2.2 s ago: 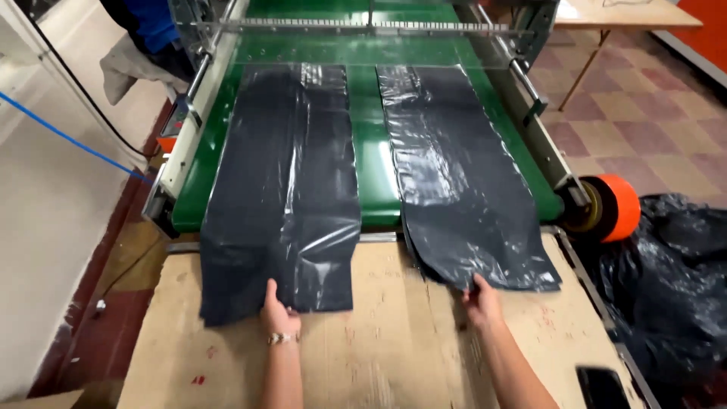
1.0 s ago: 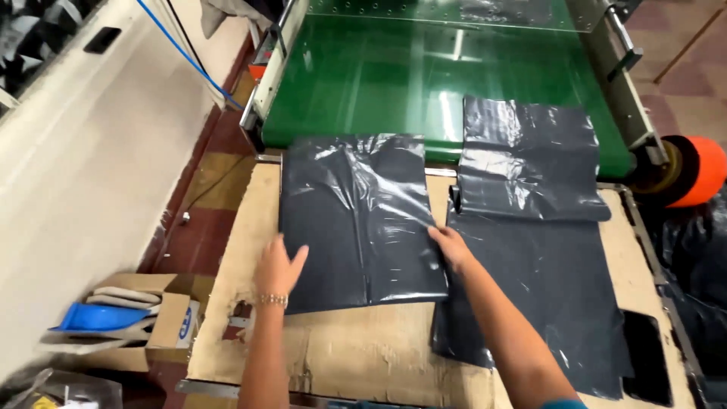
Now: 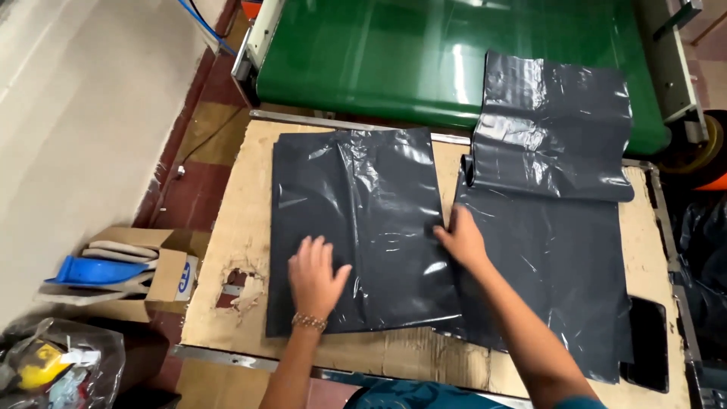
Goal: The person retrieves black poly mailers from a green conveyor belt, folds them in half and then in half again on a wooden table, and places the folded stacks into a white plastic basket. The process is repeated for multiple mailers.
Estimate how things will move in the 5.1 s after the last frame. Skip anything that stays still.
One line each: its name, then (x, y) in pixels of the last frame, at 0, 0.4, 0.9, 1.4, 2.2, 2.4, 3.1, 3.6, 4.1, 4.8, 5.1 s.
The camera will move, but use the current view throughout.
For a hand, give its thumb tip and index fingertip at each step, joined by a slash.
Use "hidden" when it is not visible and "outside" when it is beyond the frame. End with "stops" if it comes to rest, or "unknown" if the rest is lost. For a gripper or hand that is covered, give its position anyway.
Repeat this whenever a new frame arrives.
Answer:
black poly mailer: (361, 231) (357, 230) (363, 263) (361, 273) (363, 298) (367, 284) (316, 278) stops
black poly mailer: (548, 222) (548, 222) (548, 222) (548, 222) (548, 222) (548, 222) (547, 211) (547, 202) (577, 344) (483, 258) (494, 256)
left hand: (347, 266)/(329, 247) (378, 241)/(369, 220) (270, 202)/(306, 211) (296, 277)/(282, 262) (317, 278)/(333, 304) (314, 279)/(311, 277) (427, 305)/(440, 270) (481, 274)/(499, 280) outside (448, 183)/(435, 171) (469, 171)/(461, 154)
right hand: (436, 228)/(453, 207) (410, 161)/(424, 161) (433, 261)/(432, 256) (452, 308)/(434, 289) (399, 344)/(389, 335) (407, 310)/(403, 313) (478, 314)/(484, 305) (485, 345)/(489, 345) outside (588, 230)/(596, 231) (595, 212)/(612, 213)

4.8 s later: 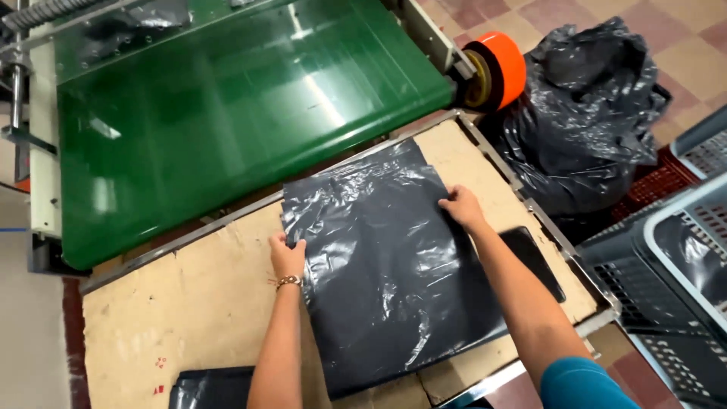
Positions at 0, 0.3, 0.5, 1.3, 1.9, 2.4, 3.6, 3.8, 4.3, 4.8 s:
black poly mailer: (386, 270) (389, 264) (392, 262) (401, 302) (399, 303) (410, 342) (452, 317) (408, 354) outside outside
left hand: (301, 238)/(285, 235) (305, 223)/(288, 213) (362, 232)/(355, 219) (286, 273)/(293, 266) (363, 388)/(361, 379) (414, 349)/(411, 349) (400, 313)/(393, 313) outside outside outside
right hand: (438, 202)/(446, 197) (431, 186)/(445, 178) (422, 187)/(442, 170) (477, 291)/(479, 289) (409, 370)/(390, 349) outside/(402, 398) (474, 337)/(470, 327) (417, 352)/(409, 330) outside outside

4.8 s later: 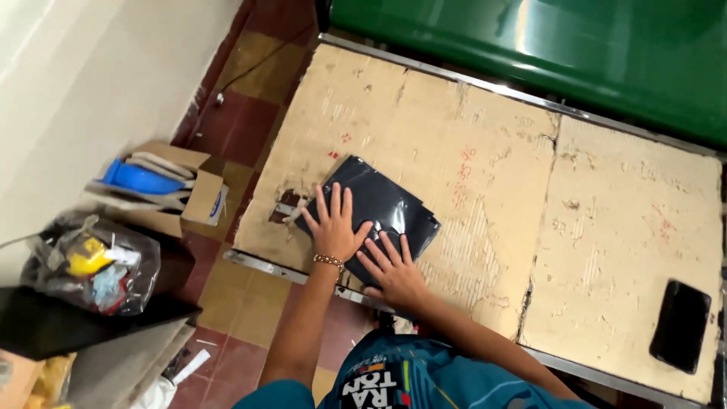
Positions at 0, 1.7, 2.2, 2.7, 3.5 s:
black poly mailer: (373, 218) outside outside outside outside
right hand: (361, 288)/(355, 250) outside outside outside (585, 288)/(594, 271)

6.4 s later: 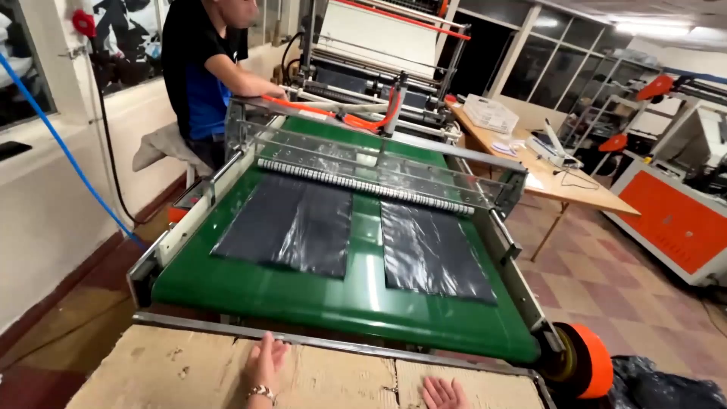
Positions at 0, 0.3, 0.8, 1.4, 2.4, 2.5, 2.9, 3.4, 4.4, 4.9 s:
black poly mailer: (291, 216) (271, 279) (237, 361) outside outside outside outside outside outside outside
black poly mailer: (429, 239) (443, 298) outside stops
left hand: (266, 333)/(275, 342) (237, 346)/(249, 347) unknown

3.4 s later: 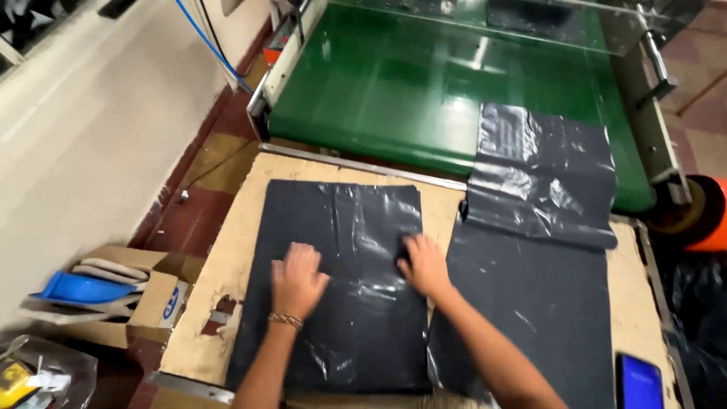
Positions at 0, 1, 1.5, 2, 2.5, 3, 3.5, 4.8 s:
black poly mailer: (336, 286) (332, 332) (332, 342) (354, 355) (312, 329) (308, 318) stops
black poly mailer: (534, 261) (534, 261) (534, 261) (534, 261) (534, 261) (534, 261) (543, 260) (510, 360)
left hand: (325, 273)/(315, 251) (236, 274)/(259, 273) (269, 387)/(272, 394) (294, 312)/(303, 342) (268, 305)/(260, 299) (442, 397)/(460, 352) (452, 361)/(473, 359) (440, 283)/(444, 265)
right hand: (400, 263)/(405, 238) (424, 377)/(404, 368) outside/(316, 373) outside outside outside outside outside/(677, 402)

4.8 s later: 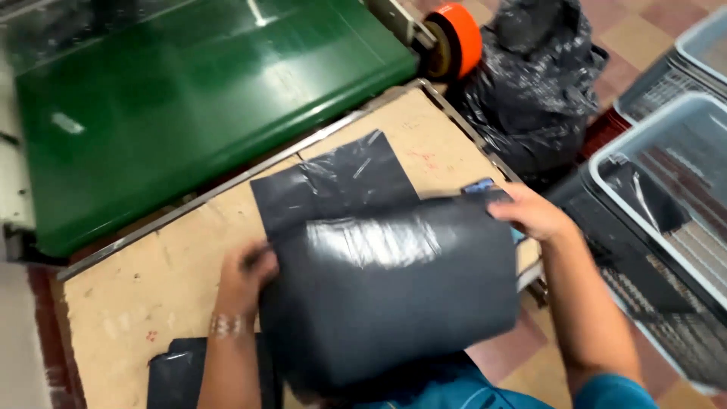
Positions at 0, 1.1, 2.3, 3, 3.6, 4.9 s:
black poly mailer: (381, 267) (364, 247) (387, 292) (425, 276) (414, 265) (227, 394)
left hand: (272, 267)/(268, 249) (280, 220)/(313, 224) (398, 352)/(391, 349) (381, 259)/(362, 259) (306, 332)/(295, 323) outside
right hand: (485, 211)/(476, 205) (373, 162)/(376, 159) (391, 359)/(382, 339) (466, 297)/(452, 306) (429, 269)/(427, 253) (254, 403)/(252, 368)

